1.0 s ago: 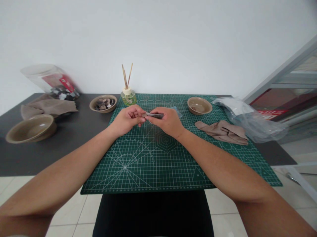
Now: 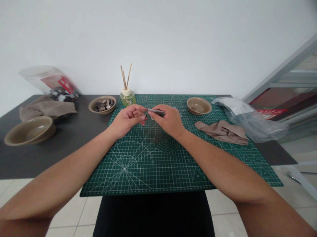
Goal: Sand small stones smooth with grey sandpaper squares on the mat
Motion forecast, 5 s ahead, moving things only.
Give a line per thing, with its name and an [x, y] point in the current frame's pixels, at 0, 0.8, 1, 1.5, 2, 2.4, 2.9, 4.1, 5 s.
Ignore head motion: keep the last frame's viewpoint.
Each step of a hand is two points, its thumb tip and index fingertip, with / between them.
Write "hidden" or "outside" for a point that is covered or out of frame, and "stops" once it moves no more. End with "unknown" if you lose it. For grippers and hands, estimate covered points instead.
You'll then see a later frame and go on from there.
grey sandpaper square: [157, 112] [146, 115] [143, 115] [144, 115] [145, 115] [146, 115] hidden [145, 116] [145, 115]
left hand: [148, 119]/[145, 112] [145, 116]/[139, 114] stops
right hand: [148, 112]/[149, 114] [148, 119]/[135, 111] [149, 118]/[137, 110] [149, 118]/[137, 109] [148, 120]/[137, 110] [151, 118]/[140, 107] [149, 120]/[138, 109] stops

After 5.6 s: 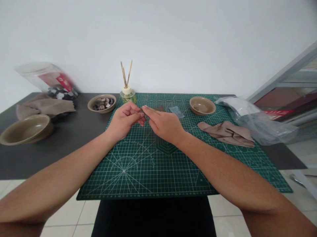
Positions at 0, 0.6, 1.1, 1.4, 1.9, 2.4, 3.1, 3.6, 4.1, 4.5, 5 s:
grey sandpaper square: [146, 115] [148, 124] [148, 132] [148, 132] [148, 132] [147, 131] stops
small dark flat stone: [141, 112] [140, 111] [144, 114] [146, 122] [150, 130] stops
left hand: [146, 115]/[138, 113] [144, 115]/[137, 108] [148, 120]/[144, 113] [151, 127]/[144, 121] [147, 134]/[147, 126] [148, 133]/[148, 125] [149, 136]/[147, 129] stops
right hand: [151, 118]/[140, 107] [149, 123]/[145, 115] [149, 122]/[148, 117] [144, 123]/[149, 119] [153, 133]/[151, 129] [151, 131]/[150, 128] [148, 133]/[149, 134] [148, 133]/[150, 135] [150, 132]/[152, 133] [151, 134]/[153, 134] [150, 134]/[153, 136]

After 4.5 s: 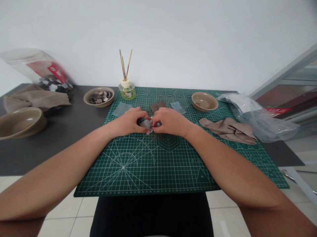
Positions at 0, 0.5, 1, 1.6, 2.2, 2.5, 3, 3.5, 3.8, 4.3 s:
grey sandpaper square: [147, 124] [146, 125] [146, 124] [147, 124] [147, 124] [147, 125] [148, 123] [149, 123] [149, 122] [144, 107]
small dark flat stone: [152, 128] [150, 128] [150, 127] [152, 128] [153, 129] [152, 126] [152, 132] [152, 135] stops
left hand: [151, 133]/[148, 124] [150, 133]/[148, 124] [150, 133]/[147, 124] [151, 133]/[147, 124] [151, 132]/[148, 125] [151, 133]/[146, 125] [151, 133]/[150, 118] [150, 132]/[145, 122] [148, 130]/[139, 121] [143, 113]/[137, 108]
right hand: [151, 129]/[153, 130] [150, 130]/[153, 132] [150, 129]/[152, 130] [151, 129]/[155, 130] [152, 131]/[154, 132] [151, 127]/[155, 129] [153, 130]/[155, 131] [153, 123]/[155, 124] [156, 132]/[161, 127] [154, 139]/[155, 130]

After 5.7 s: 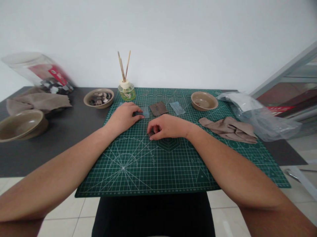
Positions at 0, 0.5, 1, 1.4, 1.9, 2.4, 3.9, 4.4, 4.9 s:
grey sandpaper square: [122, 104] [126, 109] [124, 116] [133, 105] [147, 128] [147, 132] [147, 132] [148, 132] [153, 131]
small dark flat stone: [151, 135] [150, 135] [150, 134] [153, 111] [153, 110] [152, 116] [152, 129] [153, 130] [146, 114]
left hand: [143, 116]/[142, 114] [132, 113]/[127, 101] [126, 110]/[128, 107] [131, 99]/[130, 96] [143, 138]/[146, 136] [141, 131]/[145, 131] [149, 131]/[148, 129] [151, 133]/[154, 131] [146, 118]/[145, 113]
right hand: [151, 140]/[149, 136] [150, 140]/[149, 136] [152, 138]/[150, 135] [150, 114]/[154, 112] [153, 113]/[155, 110] [153, 119]/[153, 117] [150, 139]/[151, 127] [151, 140]/[154, 126] [153, 136]/[155, 125]

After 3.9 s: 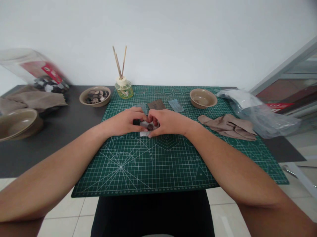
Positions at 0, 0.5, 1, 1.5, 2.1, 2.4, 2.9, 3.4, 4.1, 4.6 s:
grey sandpaper square: [146, 130] [147, 130] [151, 129] [151, 109] [145, 109] hidden hidden hidden hidden hidden
small dark flat stone: [150, 127] [152, 128] [144, 111] [140, 104] [141, 109] [139, 107] [139, 107] [140, 105] [137, 105] [136, 107]
left hand: [147, 129]/[146, 127] [150, 132]/[153, 129] [144, 116]/[143, 111] [141, 108]/[141, 103] [145, 112]/[140, 108] [145, 108]/[138, 108] [146, 110]/[137, 109] [145, 109]/[135, 106] [144, 108]/[133, 105] [144, 109]/[134, 109]
right hand: [148, 137]/[150, 125] [150, 138]/[152, 125] [151, 134]/[153, 123] [150, 109]/[151, 108] [150, 111]/[135, 104] [149, 111]/[133, 102] [149, 111]/[133, 102] [149, 108]/[137, 98] [149, 109]/[135, 100] [148, 111]/[132, 101]

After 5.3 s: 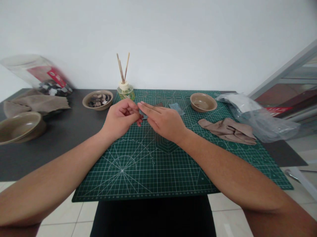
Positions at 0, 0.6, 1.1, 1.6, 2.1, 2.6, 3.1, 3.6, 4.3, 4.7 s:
grey sandpaper square: hidden hidden hidden hidden [143, 110] [142, 111] [149, 108] [154, 109] stops
small dark flat stone: [139, 112] [138, 112] [138, 112] [139, 110] [138, 108] [138, 109] [137, 105] [145, 112] stops
left hand: [144, 114]/[136, 113] [144, 116]/[138, 114] [145, 116]/[137, 113] [145, 114]/[136, 111] [145, 112]/[135, 110] [146, 113]/[136, 111] [142, 110]/[133, 107] [148, 117]/[143, 108] [149, 118]/[142, 114] [150, 118]/[141, 114]
right hand: [150, 115]/[135, 105] [149, 115]/[135, 105] [148, 115]/[134, 106] [149, 114]/[135, 104] [150, 113]/[136, 104] [150, 114]/[136, 105] [153, 110]/[142, 102] [150, 110]/[145, 108] [144, 115]/[149, 116] [142, 116]/[149, 116]

